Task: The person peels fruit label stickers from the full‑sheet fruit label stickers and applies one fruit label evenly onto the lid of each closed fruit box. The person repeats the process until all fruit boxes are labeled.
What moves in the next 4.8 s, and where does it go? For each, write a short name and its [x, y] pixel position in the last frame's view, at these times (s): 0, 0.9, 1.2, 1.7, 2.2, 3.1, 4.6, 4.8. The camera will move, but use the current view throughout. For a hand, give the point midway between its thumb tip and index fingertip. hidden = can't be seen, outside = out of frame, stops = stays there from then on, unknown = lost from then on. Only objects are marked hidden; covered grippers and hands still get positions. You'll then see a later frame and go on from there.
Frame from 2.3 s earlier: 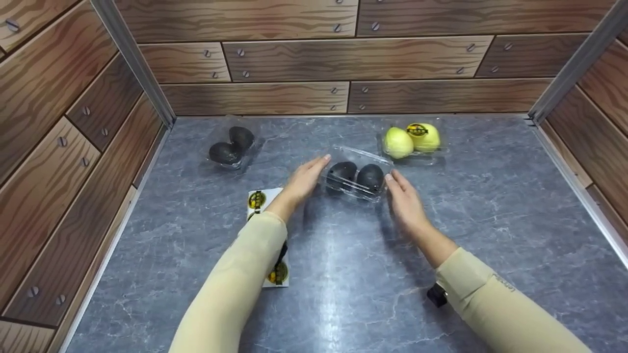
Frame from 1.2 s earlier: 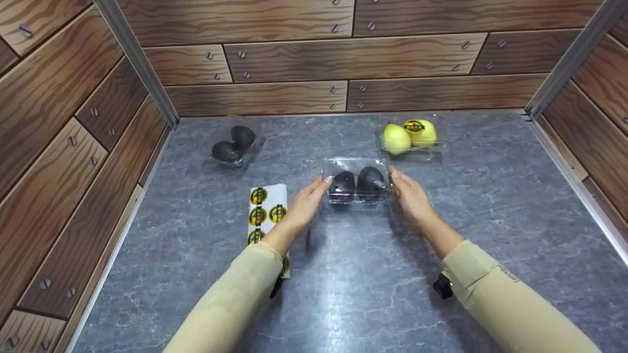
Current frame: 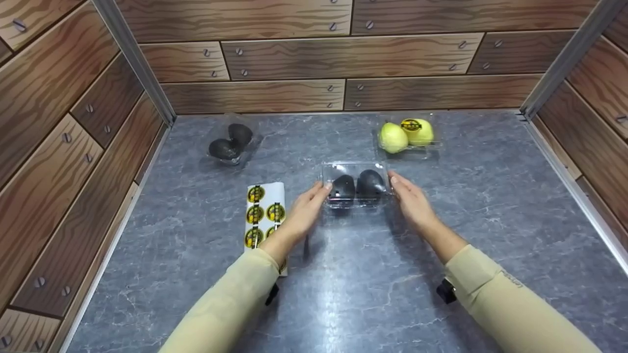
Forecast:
left hand: [334, 187] [324, 182] [300, 173] [257, 181] [256, 195] [264, 201] [279, 204] [278, 202]
right hand: [398, 179] [398, 177] [381, 177] [328, 184] [301, 204] [294, 207] [298, 202] [299, 201]

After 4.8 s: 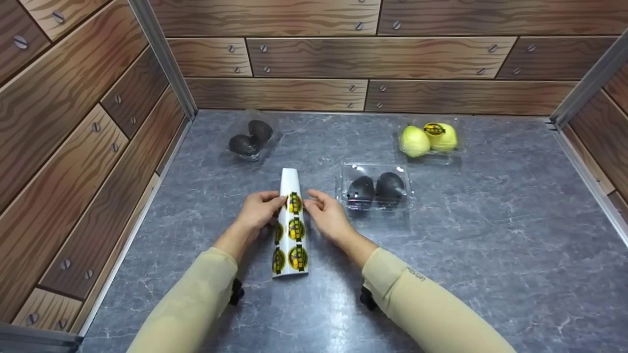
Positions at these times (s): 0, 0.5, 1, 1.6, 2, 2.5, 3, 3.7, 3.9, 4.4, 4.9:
white sheet of fruit label stickers: [290, 222] [292, 220] [292, 219] [322, 201] [340, 195] [343, 190] [343, 188] [339, 184] [338, 184] [336, 182] [332, 179]
round yellow and black fruit label sticker: [294, 203] [296, 200] [296, 200] [320, 184] [340, 176] [352, 173] [355, 171] [354, 169] [353, 169] [351, 166] [347, 163]
left hand: [295, 200] [298, 198] [297, 197] [307, 183] [330, 172] [336, 168] [345, 172] [347, 176] [347, 176] [345, 174] [344, 170]
right hand: [316, 201] [313, 201] [312, 204] [336, 189] [354, 182] [366, 179] [369, 178] [368, 176] [368, 176] [370, 172] [363, 170]

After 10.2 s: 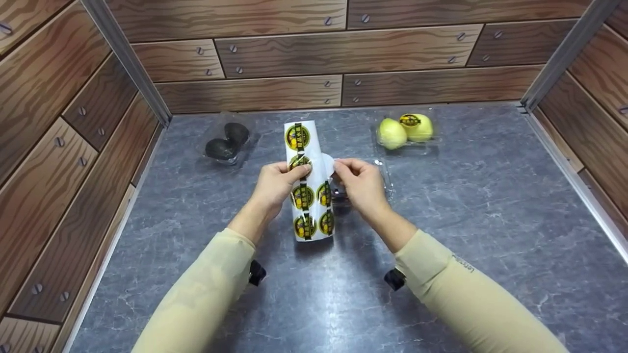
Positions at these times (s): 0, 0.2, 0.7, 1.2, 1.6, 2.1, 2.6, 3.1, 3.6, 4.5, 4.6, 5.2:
white sheet of fruit label stickers: [308, 181] [308, 182] [303, 183] [296, 184] [290, 185] [280, 194] [275, 201] [275, 206] [272, 209] [269, 209] stops
round yellow and black fruit label sticker: [326, 165] [326, 165] [327, 164] [330, 164] [334, 163] [338, 162] [337, 163] [337, 163] [339, 163] stops
left hand: [321, 174] [319, 174] [314, 175] [307, 176] [299, 177] [289, 186] [283, 192] [282, 196] [276, 201] [262, 187] [265, 183] [306, 172]
right hand: [341, 169] [342, 170] [345, 170] [349, 168] [354, 167] [357, 167] [357, 167] [357, 167] [358, 168] stops

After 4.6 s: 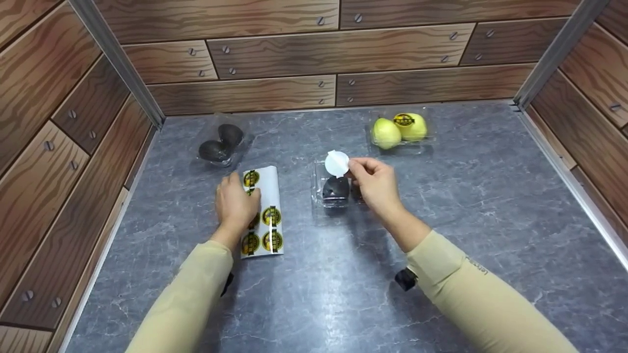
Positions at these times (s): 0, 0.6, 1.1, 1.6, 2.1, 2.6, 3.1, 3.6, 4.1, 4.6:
round yellow and black fruit label sticker: [337, 164] [337, 163] [334, 163] [334, 162] [333, 163] [332, 163] [331, 164] [331, 161] [330, 152] [331, 146]
left hand: [259, 185] [300, 173] [325, 176] [333, 177] [335, 178] [339, 179] [338, 181] [336, 178] [334, 165] [330, 158]

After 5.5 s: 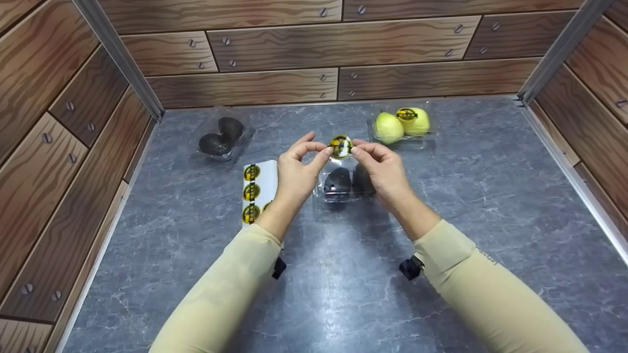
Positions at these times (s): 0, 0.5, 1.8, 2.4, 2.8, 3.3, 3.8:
round yellow and black fruit label sticker: [341, 147] [344, 151] [350, 164] stops
left hand: [338, 155] [340, 161] [347, 171] [347, 172] unknown
right hand: [360, 156] [364, 159] [373, 170] stops

